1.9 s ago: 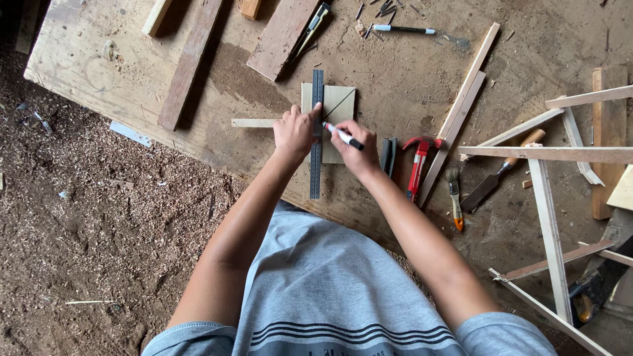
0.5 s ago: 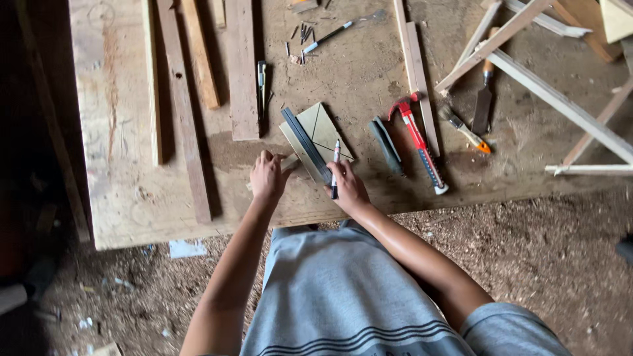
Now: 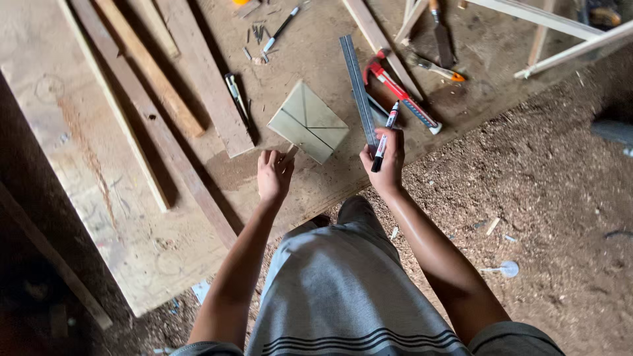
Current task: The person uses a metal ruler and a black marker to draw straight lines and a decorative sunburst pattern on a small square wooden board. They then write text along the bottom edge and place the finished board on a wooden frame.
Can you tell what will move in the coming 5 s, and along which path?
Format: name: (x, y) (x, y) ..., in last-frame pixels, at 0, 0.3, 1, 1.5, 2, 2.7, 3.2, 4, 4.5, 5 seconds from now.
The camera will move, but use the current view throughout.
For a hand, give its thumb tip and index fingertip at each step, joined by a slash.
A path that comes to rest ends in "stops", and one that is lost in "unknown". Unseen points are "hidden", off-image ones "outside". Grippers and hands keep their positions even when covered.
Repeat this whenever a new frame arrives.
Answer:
small wooden board with stick handle: (309, 123) (294, 104) (297, 104) (304, 97) (310, 101) (309, 128) stops
metal ruler: (358, 94) (358, 101) (321, 104) (266, 137) (266, 139) (245, 147) stops
white marker with black end: (385, 137) (385, 145) (353, 135) (315, 144) (324, 144) (336, 173) (324, 147) (318, 145) (313, 146) (313, 146)
left hand: (291, 161)/(284, 157) (299, 146)/(290, 151) (303, 148)/(303, 153) (280, 154)/(277, 156) (278, 159)/(260, 153) (309, 163)/(303, 154) (306, 160)/(299, 147) stops
right hand: (366, 147)/(377, 132) (367, 155)/(379, 138) (340, 150)/(345, 132) (302, 156)/(308, 140) (323, 158)/(316, 143) (329, 175)/(328, 157) (318, 148)/(319, 135) (305, 145)/(310, 137) stops

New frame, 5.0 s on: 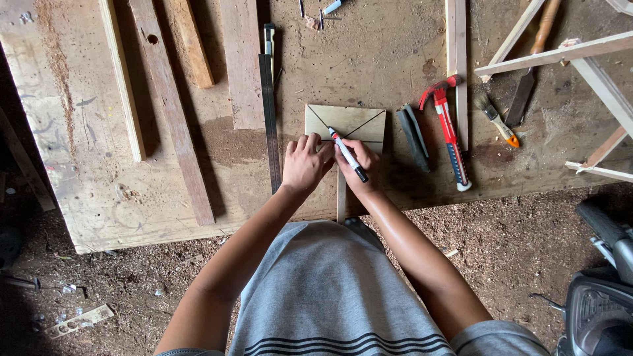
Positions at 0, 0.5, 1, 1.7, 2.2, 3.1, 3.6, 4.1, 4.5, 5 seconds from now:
white marker with black end: (347, 154) (356, 154) (371, 159) (368, 134) (372, 110) (371, 109) (381, 113) (386, 116) (381, 119) (390, 126)
right hand: (337, 146)/(344, 141) (343, 144)/(353, 141) (360, 147)/(370, 146) (350, 137)/(356, 133) (353, 117)/(355, 113) (356, 115)/(357, 112) (363, 120)/(365, 117) (368, 120)/(370, 116) (364, 124)/(367, 120) (374, 128)/(376, 124)

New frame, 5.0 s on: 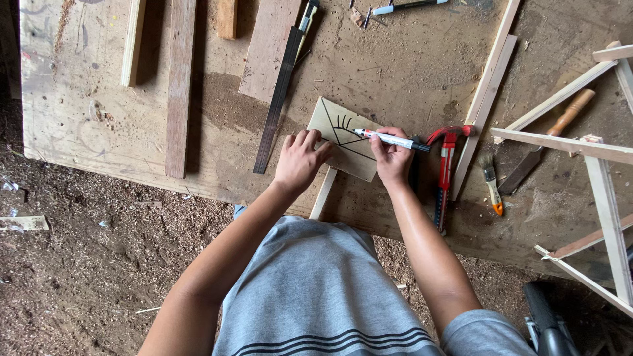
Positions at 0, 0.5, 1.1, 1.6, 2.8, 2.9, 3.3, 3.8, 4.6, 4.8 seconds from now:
small wooden board with stick handle: (343, 138) (344, 140) (345, 141) (351, 141) (369, 139) (370, 137) (379, 121) (360, 121) (367, 139) (368, 137)
metal ruler: (278, 100) (278, 100) (278, 100) (278, 100) (297, 103) (303, 103) (317, 100) (305, 98) (310, 94) (309, 91)
white marker with black end: (392, 139) (394, 142) (406, 148) (392, 153) (368, 176) (366, 176) (375, 166) (373, 171) (365, 172) (371, 173)
left hand: (330, 155)/(331, 141) (329, 157)/(330, 141) (330, 157)/(329, 141) (331, 157)/(331, 141) (299, 138)/(286, 120) (300, 133)/(285, 112) (311, 124)/(301, 115) (319, 136)/(312, 135) (302, 133)/(289, 112) (299, 127)/(290, 108)
right hand: (375, 136)/(379, 132) (376, 136)/(381, 132) (387, 139)/(392, 139) (377, 146)/(384, 144) (343, 169)/(368, 164) (349, 168)/(370, 164) (360, 158)/(377, 156) (359, 166)/(368, 166) (347, 167)/(363, 163) (355, 167)/(370, 162)

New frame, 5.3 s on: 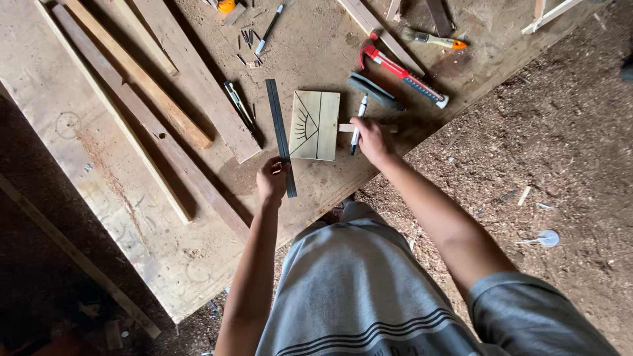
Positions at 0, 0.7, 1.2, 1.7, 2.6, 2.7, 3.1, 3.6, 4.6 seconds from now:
small wooden board with stick handle: (315, 126) (301, 124) (308, 119) (308, 124) (296, 128) stops
metal ruler: (281, 137) (277, 139) (275, 140) (276, 142) (304, 140) (308, 142) stops
white marker with black end: (358, 125) (345, 110) (339, 113) (339, 115) (316, 137) stops
left hand: (288, 165)/(284, 159) (286, 166)/(284, 161) (284, 164)/(279, 159) (282, 170)/(281, 166) (311, 168)/(304, 163) (312, 169)/(306, 164) (312, 170)/(305, 167) (312, 171)/(306, 169) (315, 172)/(311, 170)
right hand: (364, 131)/(352, 118) (344, 122)/(337, 106) (342, 127)/(332, 107) (332, 130)/(329, 110) (309, 149)/(306, 129) (309, 150)/(306, 129) (311, 151)/(305, 131) stops

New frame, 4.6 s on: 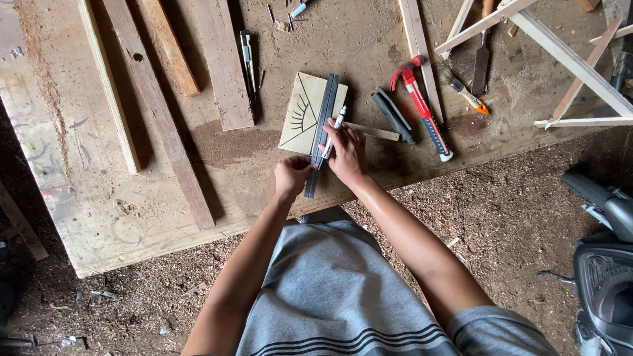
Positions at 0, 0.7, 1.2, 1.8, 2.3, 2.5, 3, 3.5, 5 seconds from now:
metal ruler: (321, 135) (323, 137) (323, 139) (324, 131) (325, 129) (324, 130) (325, 133) (326, 134) (268, 91)
white marker with black end: (332, 136) (334, 139) (334, 139) (347, 127) (358, 100) (357, 101) (355, 107) (349, 150) (363, 116)
left hand: (316, 166)/(311, 162) (316, 168)/(311, 161) (307, 145)/(301, 136) (313, 148)/(335, 88) (313, 141)/(335, 89) (315, 139)/(336, 89) (316, 144)/(337, 91) (317, 149)/(337, 95) (269, 126)/(261, 126)
right hand: (321, 145)/(327, 126) (323, 148)/(327, 127) (322, 148)/(328, 126) (336, 128)/(343, 110) (350, 96)/(356, 88) (350, 96)/(356, 89) (348, 104)/(352, 96) (338, 144)/(341, 141) (354, 117)/(358, 100)

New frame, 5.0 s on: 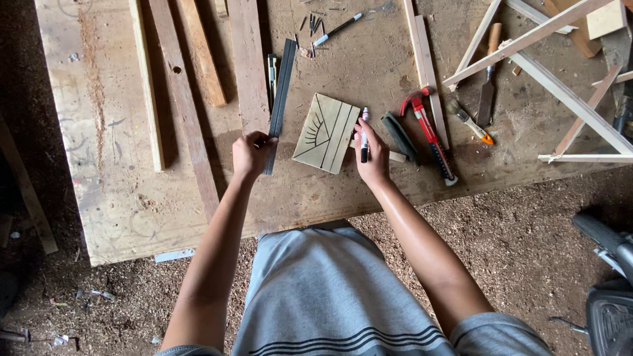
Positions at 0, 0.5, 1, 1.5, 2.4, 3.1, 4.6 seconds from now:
small wooden board with stick handle: (326, 133) (323, 135) (320, 128) (313, 126) (318, 128) (317, 104) (325, 117)
metal ruler: (279, 107) (258, 110) (258, 108) (250, 107) stops
white marker with black end: (365, 134) (361, 141) (351, 150) (341, 158) (365, 151) (361, 147) (359, 166)
left hand: (276, 140)/(269, 139) (255, 139)/(248, 141) (284, 148)/(276, 151) (286, 152)/(283, 151) (301, 160)/(291, 163) (313, 154)/(303, 153) (307, 150)/(297, 142)
right hand: (357, 135)/(361, 120) (357, 152)/(359, 130) (340, 161)/(344, 142) (335, 149)/(337, 140) (352, 139)/(357, 137) (343, 138)/(348, 136) (341, 158)/(347, 157)

